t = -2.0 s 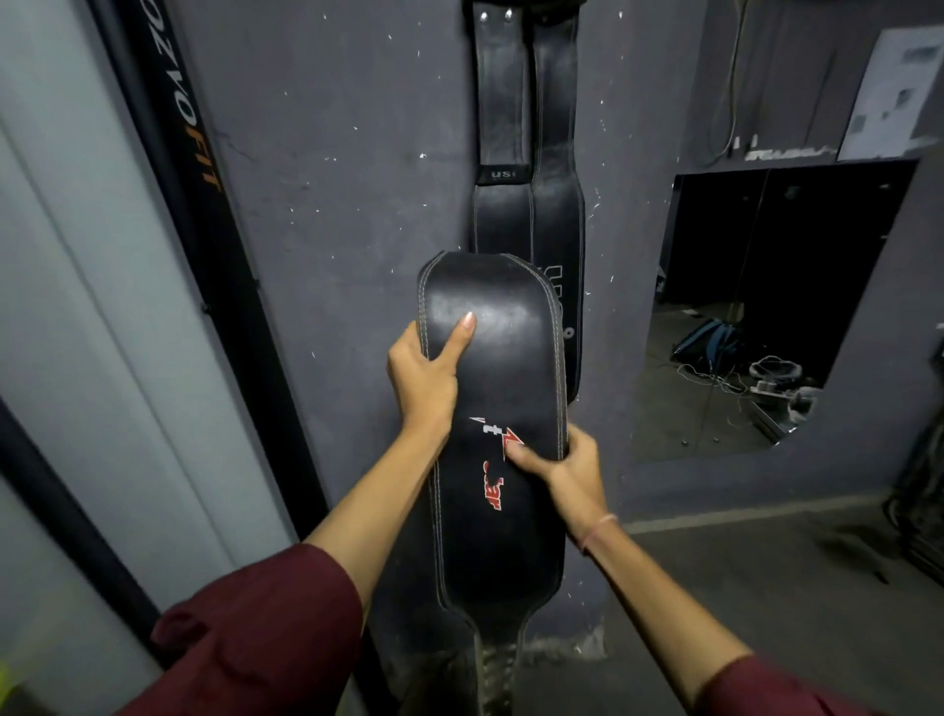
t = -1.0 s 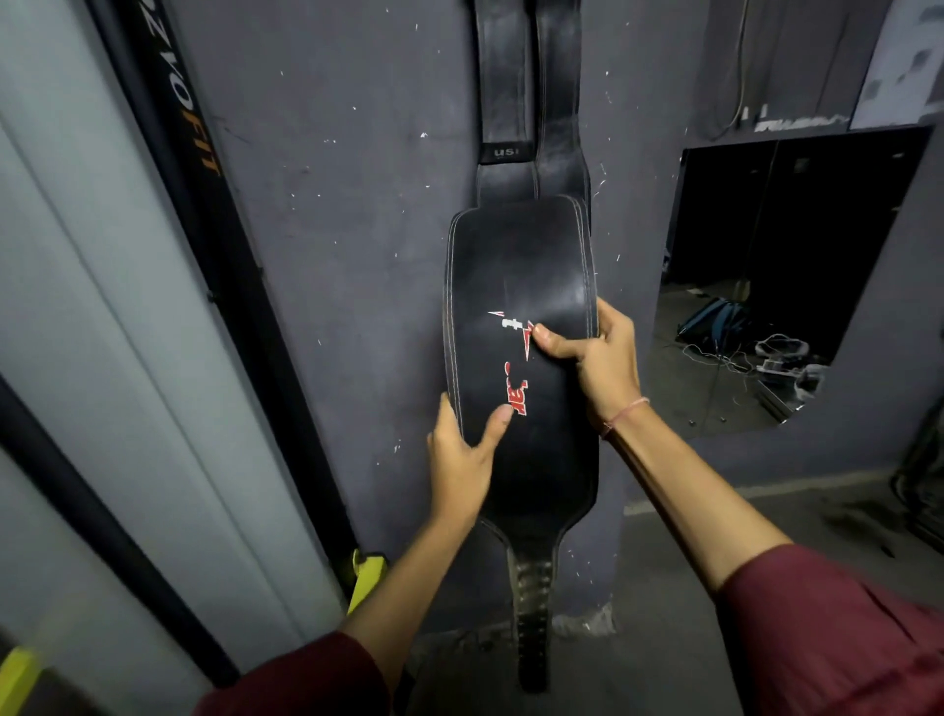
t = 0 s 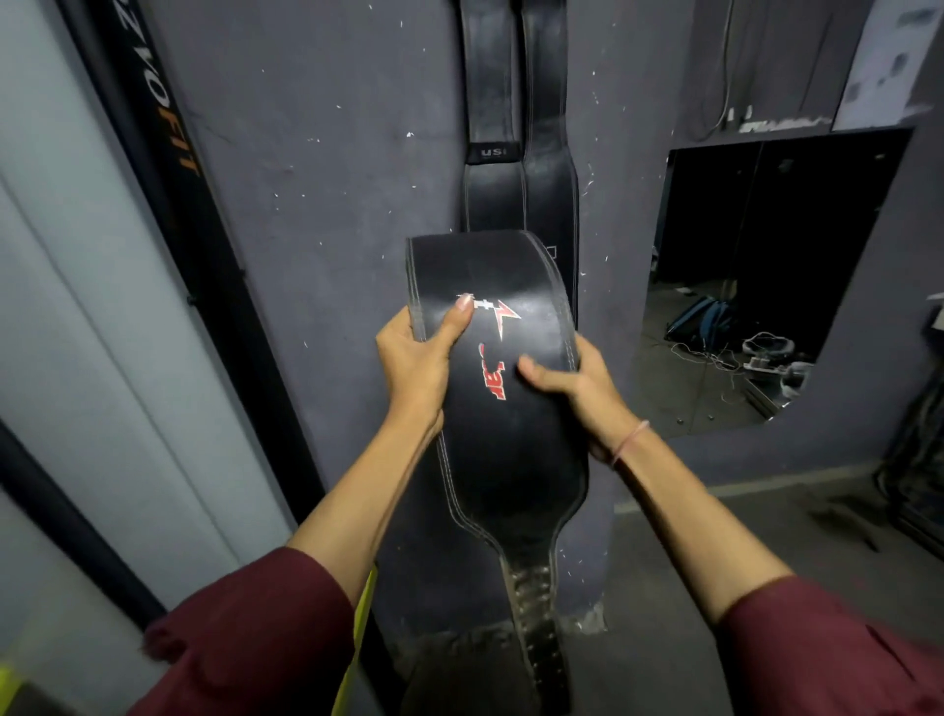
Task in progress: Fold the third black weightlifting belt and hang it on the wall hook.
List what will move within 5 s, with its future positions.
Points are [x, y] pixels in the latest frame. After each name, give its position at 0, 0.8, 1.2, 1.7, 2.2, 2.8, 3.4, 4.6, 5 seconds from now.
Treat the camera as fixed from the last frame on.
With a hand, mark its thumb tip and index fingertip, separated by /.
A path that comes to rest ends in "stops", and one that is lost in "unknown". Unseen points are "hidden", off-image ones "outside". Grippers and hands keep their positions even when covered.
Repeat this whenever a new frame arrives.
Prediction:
black leather weightlifting belt with red logo: [501, 384] [523, 435] [523, 456] [514, 473] [511, 485] [499, 505] [510, 502] [503, 525] [501, 519]
left hand: [468, 300]/[460, 307] [478, 313]/[476, 296] [508, 327]/[506, 307] [474, 291]/[505, 317] [471, 246]/[480, 246] [481, 262]/[491, 263] [474, 307]/[469, 322] [477, 260]/[488, 234] [441, 248]/[449, 231]
right hand: [514, 373]/[521, 334] [521, 314]/[527, 291] [525, 303]/[516, 311] [512, 325]/[522, 305] [504, 413]/[491, 393] [512, 402]/[503, 388] [487, 284]/[486, 273] [540, 217]/[525, 236] [491, 224]/[480, 217]

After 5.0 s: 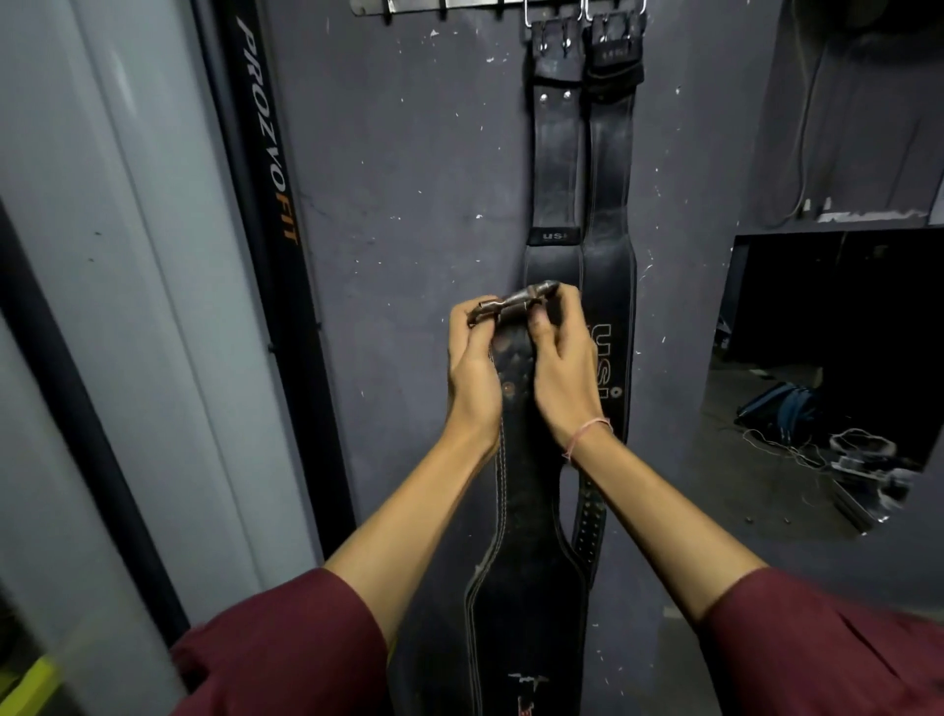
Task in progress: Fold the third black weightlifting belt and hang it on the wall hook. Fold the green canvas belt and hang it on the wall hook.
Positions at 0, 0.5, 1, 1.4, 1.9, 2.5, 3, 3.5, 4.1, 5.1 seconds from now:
black leather weightlifting belt with red logo: [527, 605] [508, 503] [504, 324] [492, 236] [491, 243] [495, 311] stops
left hand: [491, 327]/[500, 311] [433, 200]/[445, 245] [467, 53]/[481, 102] outside/[483, 18] outside/[475, 31] [470, 144]/[470, 146] [434, 334]/[441, 332] [434, 570]/[439, 571] outside outside
right hand: [539, 309]/[529, 301] [511, 199]/[497, 222] [539, 66]/[535, 89] outside/[532, 15] outside/[523, 16] [511, 166]/[516, 124] [464, 335]/[468, 323] [460, 576]/[457, 564] outside outside

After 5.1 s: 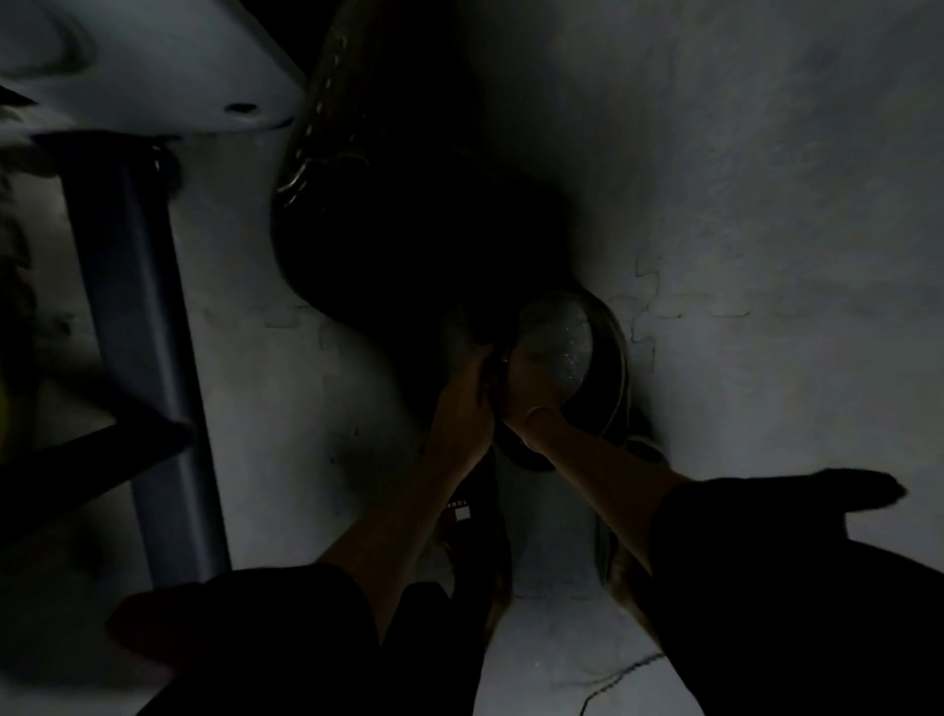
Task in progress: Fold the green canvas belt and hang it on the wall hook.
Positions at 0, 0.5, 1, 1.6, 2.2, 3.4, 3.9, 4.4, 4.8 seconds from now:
green canvas belt: [561, 376] [612, 466] hidden hidden hidden hidden hidden hidden hidden
left hand: [491, 373]/[496, 344] [618, 408]/[624, 303] unknown
right hand: [493, 377]/[509, 359] [625, 351]/[632, 326] unknown

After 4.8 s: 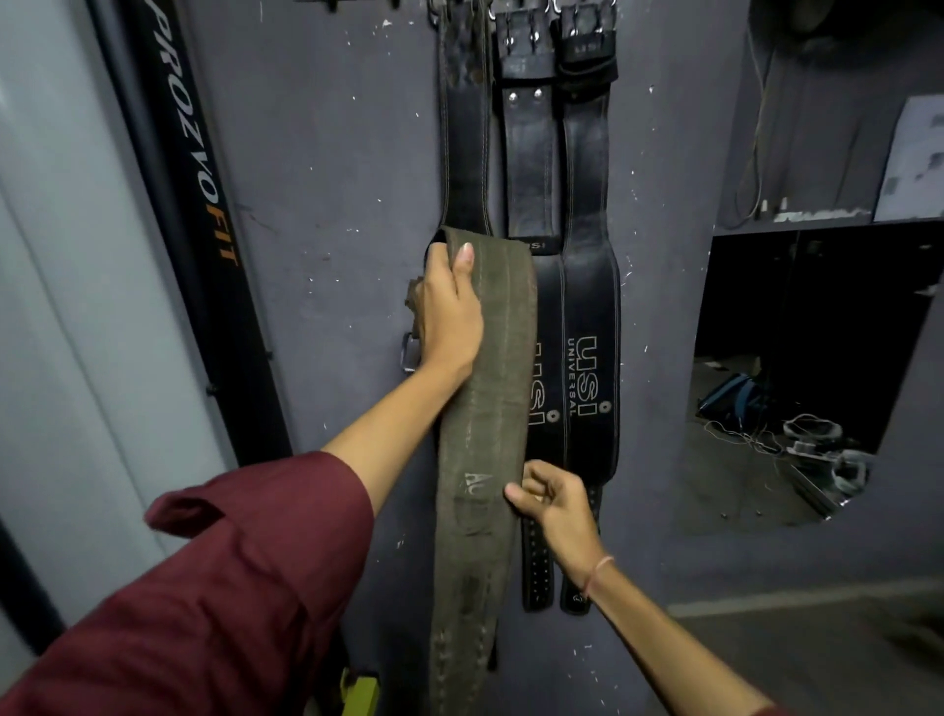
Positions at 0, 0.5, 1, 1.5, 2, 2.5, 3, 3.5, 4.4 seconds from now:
green canvas belt: [484, 443] [500, 421] [511, 444] [522, 446] [490, 458] [500, 446] [506, 461] [472, 448] [502, 433]
left hand: [457, 246]/[461, 280] [460, 260]/[453, 287] [505, 368]/[494, 377] [469, 260]/[512, 301] [495, 322]/[505, 304] [447, 297]/[471, 305] [492, 344]/[495, 321] [436, 282]/[445, 296] [481, 390]/[492, 390]
right hand: [508, 493]/[526, 501] [507, 330]/[512, 313] [521, 282]/[520, 272] [515, 327]/[517, 313] [518, 322]/[505, 319] [492, 342]/[486, 333] [503, 311]/[487, 319] [487, 426]/[487, 406] [509, 248]/[505, 239]

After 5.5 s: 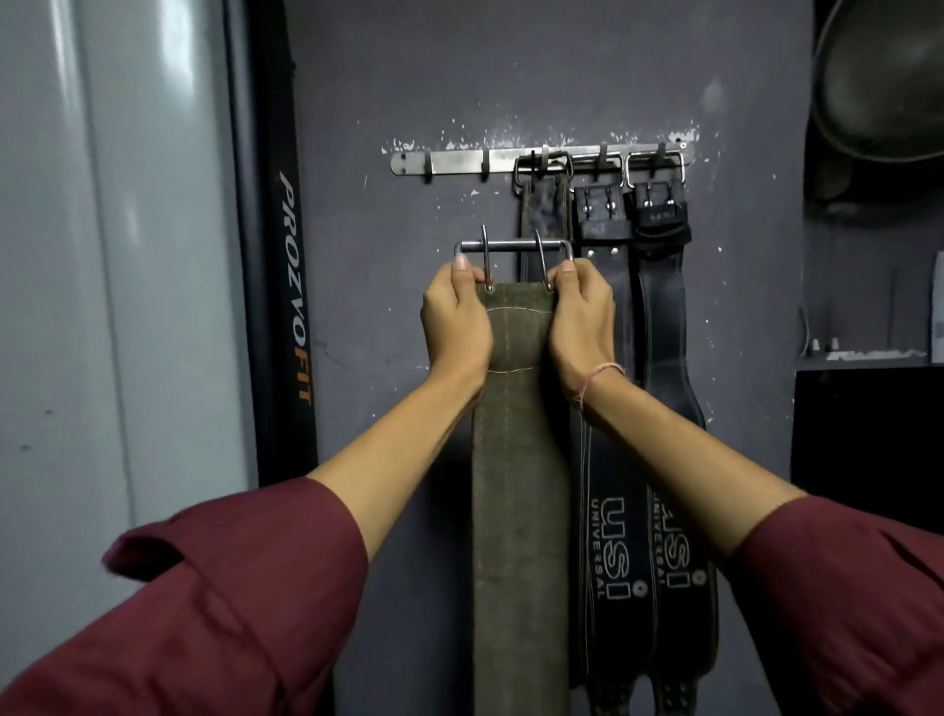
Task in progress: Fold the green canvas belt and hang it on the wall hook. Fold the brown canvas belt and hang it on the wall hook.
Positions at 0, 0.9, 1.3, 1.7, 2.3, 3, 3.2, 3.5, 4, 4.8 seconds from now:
green canvas belt: [521, 495] [490, 332] [487, 347] outside stops
left hand: [455, 256]/[485, 285] [444, 152]/[446, 168] [438, 176]/[454, 211] [445, 306]/[444, 306] outside outside outside outside outside outside
right hand: [569, 263]/[547, 282] [524, 151]/[521, 176] [511, 175]/[508, 203] [503, 310]/[522, 286] outside outside outside outside outside outside

